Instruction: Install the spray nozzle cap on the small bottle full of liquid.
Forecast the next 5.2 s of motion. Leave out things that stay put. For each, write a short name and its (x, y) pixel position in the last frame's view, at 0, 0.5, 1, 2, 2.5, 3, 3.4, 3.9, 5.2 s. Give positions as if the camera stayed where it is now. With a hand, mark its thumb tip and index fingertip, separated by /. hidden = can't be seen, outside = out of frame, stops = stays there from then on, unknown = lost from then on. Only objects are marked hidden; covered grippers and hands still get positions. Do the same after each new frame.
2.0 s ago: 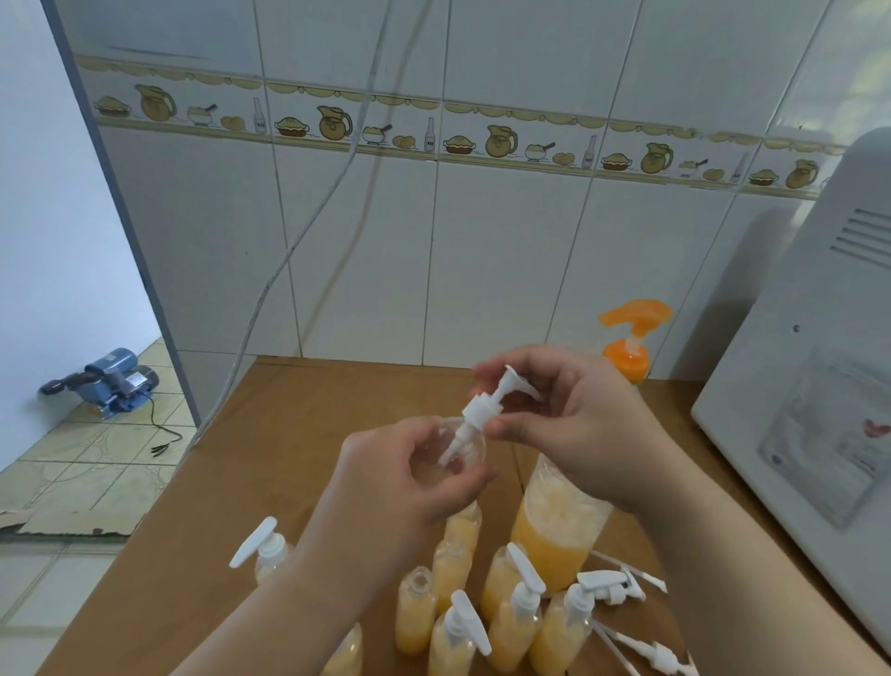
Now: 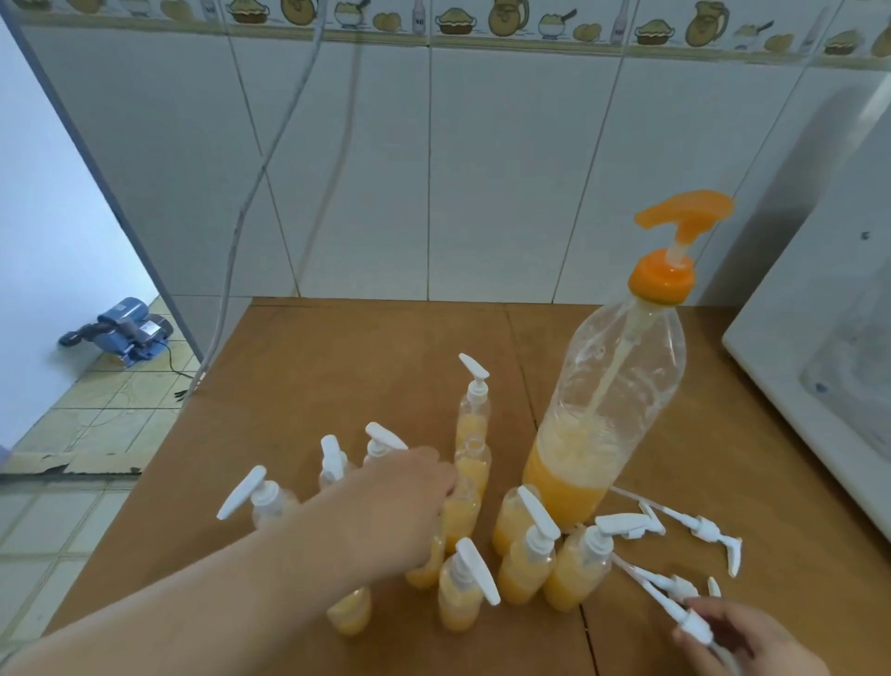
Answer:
small bottle of orange liquid: (427, 557) hidden hidden (451, 453) (434, 455) (436, 465) (423, 464) (432, 467) (424, 452)
white pump nozzle cap: (696, 627) hidden hidden (581, 342) (488, 371) (495, 386) (480, 381) (479, 395) (426, 412)

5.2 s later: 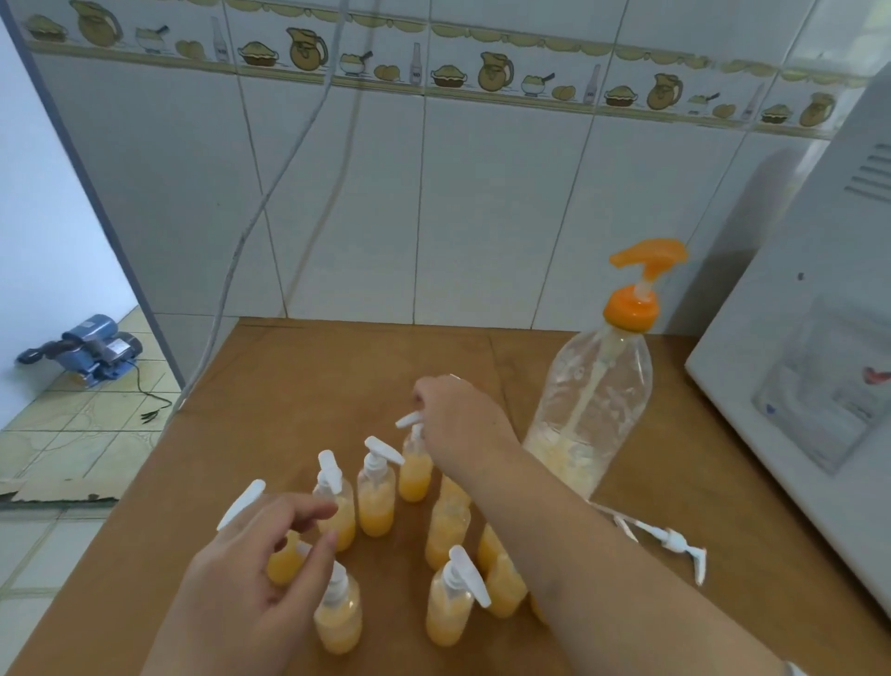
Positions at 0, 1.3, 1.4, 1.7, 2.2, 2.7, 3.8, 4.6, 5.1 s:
small bottle of orange liquid: (415, 468) (427, 454) stops
small bottle of orange liquid: (447, 530) (463, 525) (456, 523) (464, 516) (424, 440) (417, 426) (440, 435) (445, 446) (436, 434)
white pump nozzle cap: hidden hidden (729, 606) (712, 564) (646, 401) (659, 343) (460, 377) (473, 390) (462, 383)
left hand: (342, 542)/(351, 529) (467, 531)/(440, 514) (458, 523)/(438, 509) (461, 511)/(433, 496) (460, 396)/(438, 408) (462, 427)/(429, 412) (499, 436)/(464, 437) (503, 448)/(477, 446) (489, 432)/(465, 433)

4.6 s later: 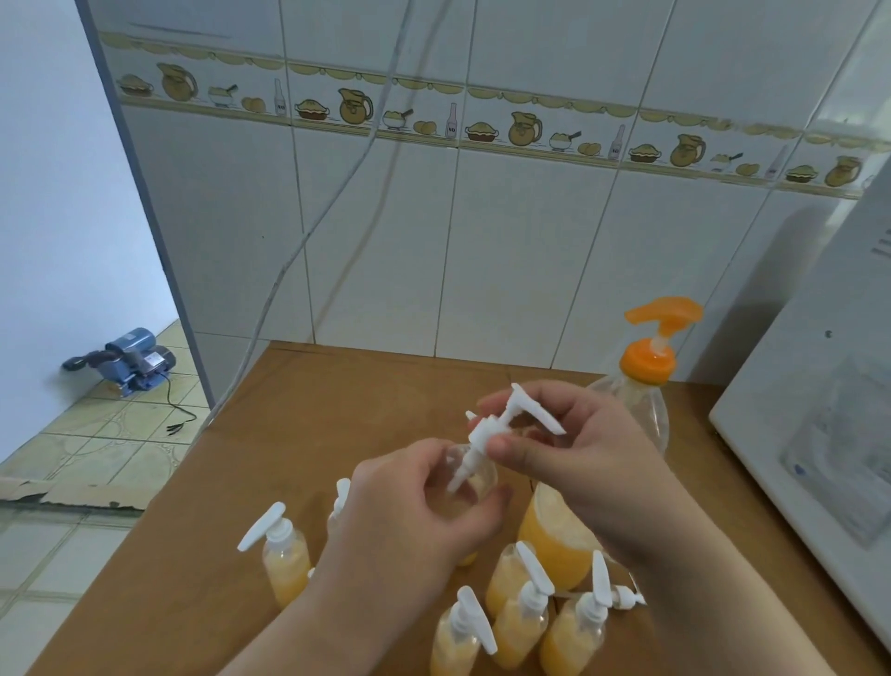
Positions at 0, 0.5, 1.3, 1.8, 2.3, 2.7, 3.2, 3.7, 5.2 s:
small bottle of orange liquid: (459, 485) (451, 472) (434, 530) (425, 604) stops
small bottle of orange liquid: (471, 533) (471, 533) (471, 533) (471, 534) (472, 534) (469, 544) (465, 454) (447, 473) (460, 472)
white pump nozzle cap: (489, 433) (478, 425) (454, 478) (430, 570) stops
white pump nozzle cap: (622, 598) (622, 598) (622, 598) (622, 598) (622, 598) (627, 613) (836, 595) (645, 481) (472, 432)
left hand: (514, 492)/(489, 487) (502, 475)/(479, 473) (401, 517)/(400, 460) (377, 477)/(407, 439) (496, 531)/(490, 485) (477, 533)/(482, 516) (464, 434)/(450, 415) (506, 482)/(477, 449) (517, 492)/(479, 447)
right hand: (485, 446)/(473, 408) (478, 440)/(469, 417) (434, 469)/(432, 467) (453, 554)/(404, 514) (661, 596)/(637, 567) (631, 604)/(613, 589) (817, 655)/(798, 591) (652, 493)/(622, 459) (488, 435)/(476, 411)

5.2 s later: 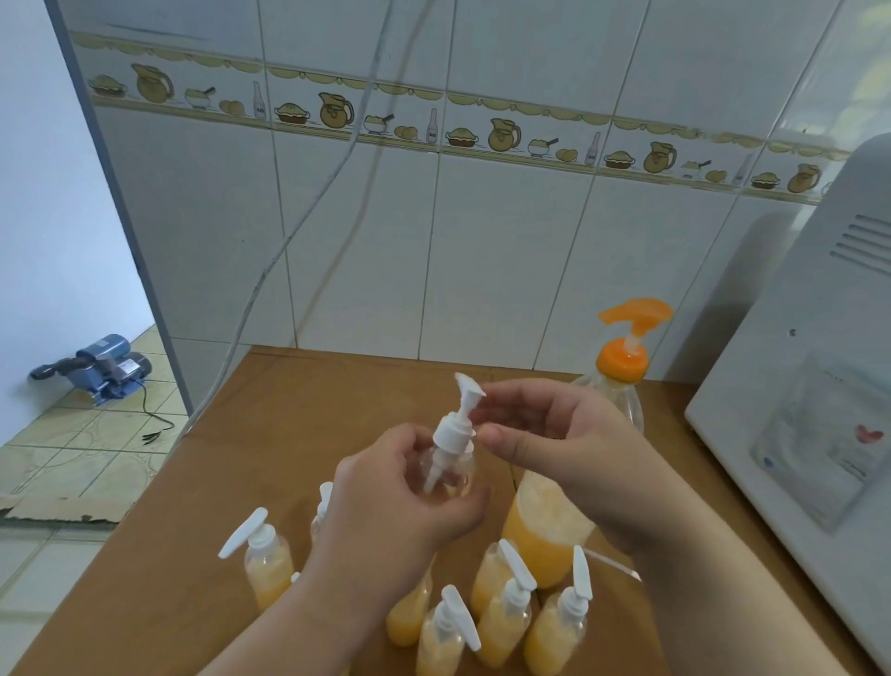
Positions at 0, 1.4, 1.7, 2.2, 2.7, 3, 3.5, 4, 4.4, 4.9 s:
small bottle of orange liquid: (443, 471) (446, 466) (464, 460) (465, 517) hidden hidden hidden (458, 528) stops
small bottle of orange liquid: (491, 578) (491, 578) (491, 578) (491, 578) (491, 578) (492, 583) (494, 574) (480, 488) (400, 463) (415, 475)
white pump nozzle cap: (454, 432) (460, 426) (477, 422) (467, 467) (465, 483) stops
white pump nozzle cap: (672, 589) (672, 589) (672, 589) (672, 589) (672, 589) (672, 589) (682, 627) (882, 574) hidden (614, 424)
left hand: (498, 490)/(461, 447) (480, 480)/(456, 457) (514, 475)/(475, 399) (446, 475)/(445, 460) (485, 550)/(496, 511) (484, 587)/(499, 551) (490, 589)/(519, 575) (489, 498)/(496, 467) (438, 424)/(430, 438) (453, 484)/(430, 450)
right hand: (469, 434)/(458, 411) (442, 427)/(441, 424) (467, 385)/(468, 388) (483, 484)/(478, 462) (665, 484)/(674, 469) (682, 614)/(689, 575) (665, 666)/(667, 642) (814, 604)/(802, 554) (601, 494)/(640, 440) (581, 440)/(561, 417)

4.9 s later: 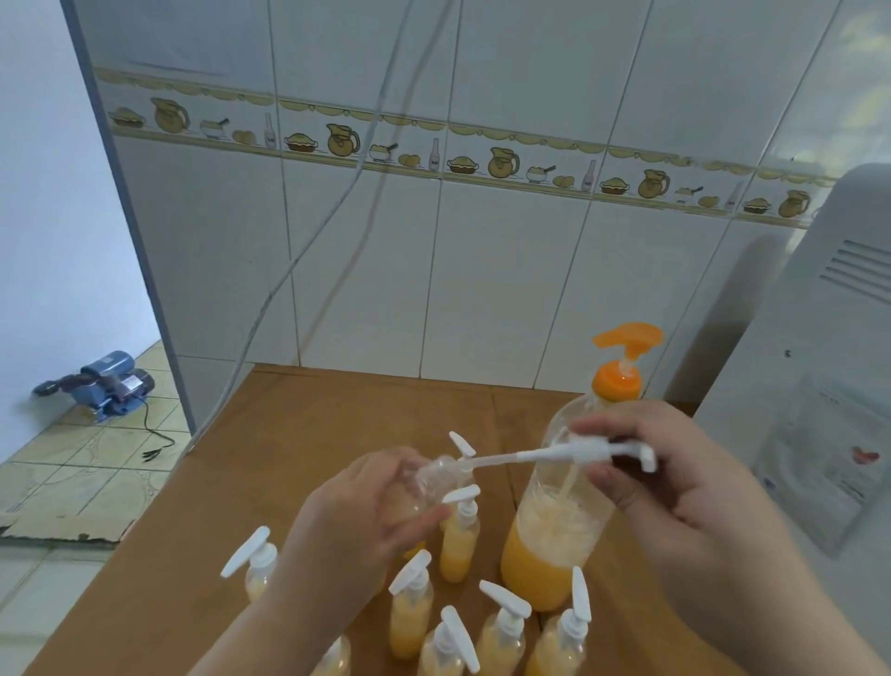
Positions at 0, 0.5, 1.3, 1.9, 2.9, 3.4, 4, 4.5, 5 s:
small bottle of orange liquid: (413, 518) (413, 518) (413, 518) (413, 518) (413, 518) (413, 518) (404, 498) (387, 466) (391, 463)
small bottle of orange liquid: (415, 495) (447, 496) (472, 496) (478, 517) (493, 531) (463, 566) (457, 561) stops
small bottle of orange liquid: (263, 580) (263, 580) (263, 580) (263, 580) (263, 580) (263, 580) (288, 493) (345, 460) (342, 447)
white pump nozzle cap: (417, 481) (417, 481) (417, 481) (417, 481) (417, 481) (417, 481) (415, 465) (399, 442) (403, 440)
white pump nozzle cap: (589, 450) (472, 442) (507, 446) (519, 472) (497, 491) (476, 533) hidden hidden (488, 549)
left hand: (453, 504)/(430, 470) (501, 509)/(482, 495) (526, 510)/(493, 491) (540, 530)/(506, 520) (217, 509)/(214, 468) (255, 658)/(265, 550) (301, 518)/(298, 465) (359, 472)/(351, 447) (299, 530)/(326, 486)
right hand: (576, 461)/(555, 439) (489, 455)/(486, 380) (515, 460)/(502, 416) (513, 495)/(504, 449) (488, 486)/(490, 482) (468, 529)/(471, 501) (410, 463)/(416, 455) (402, 428)/(399, 430) (452, 429)/(450, 426)

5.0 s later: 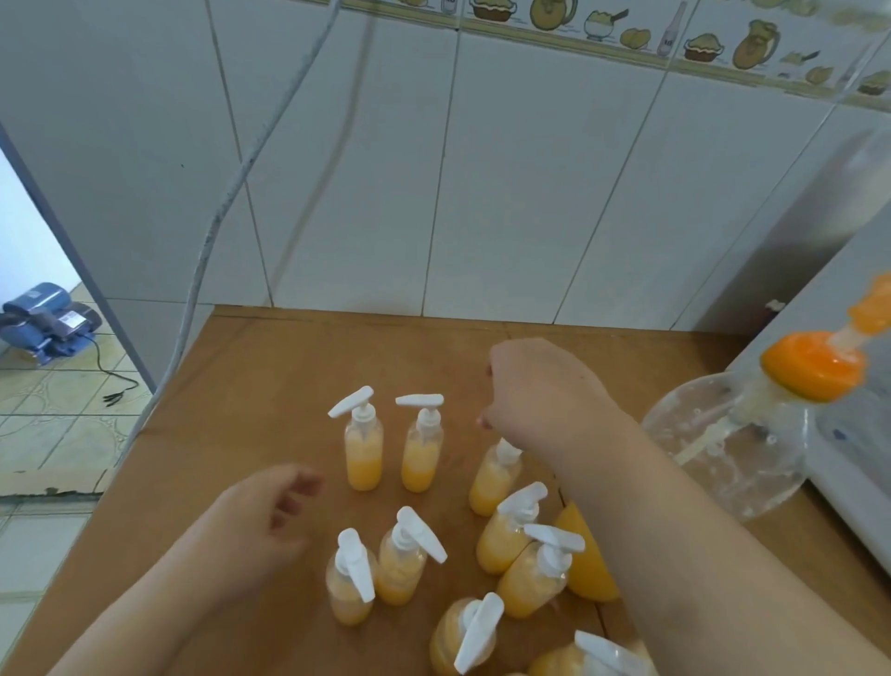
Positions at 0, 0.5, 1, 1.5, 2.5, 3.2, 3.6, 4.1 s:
small bottle of orange liquid: (401, 565) (401, 565) (401, 565) (389, 544) (367, 506) stops
small bottle of orange liquid: (504, 538) (504, 538) (504, 538) (504, 538) (504, 538) (504, 538) (495, 527) (440, 517)
small bottle of orange liquid: (532, 581) (532, 581) (532, 581) (532, 581) (532, 581) (533, 584) (533, 574) (488, 508)
small bottle of orange liquid: (349, 587) (331, 557) (310, 456) (309, 444) stops
small bottle of orange liquid: (496, 478) (474, 461) (466, 452) (472, 445) stops
white pump nozzle cap: (406, 534) (406, 534) (406, 534) (393, 508) (368, 464) stops
white pump nozzle cap: (522, 509) (522, 509) (522, 509) (522, 509) (522, 509) (522, 509) (494, 497) (450, 488)
white pump nozzle cap: (554, 556) (554, 556) (554, 556) hidden hidden (551, 550) (549, 532) (506, 479)
left hand: (303, 537)/(332, 479) (341, 579)/(334, 550) (329, 464)/(310, 432) unknown
right hand: (500, 404)/(496, 401) (497, 413)/(497, 421) (493, 406)/(476, 386) unknown

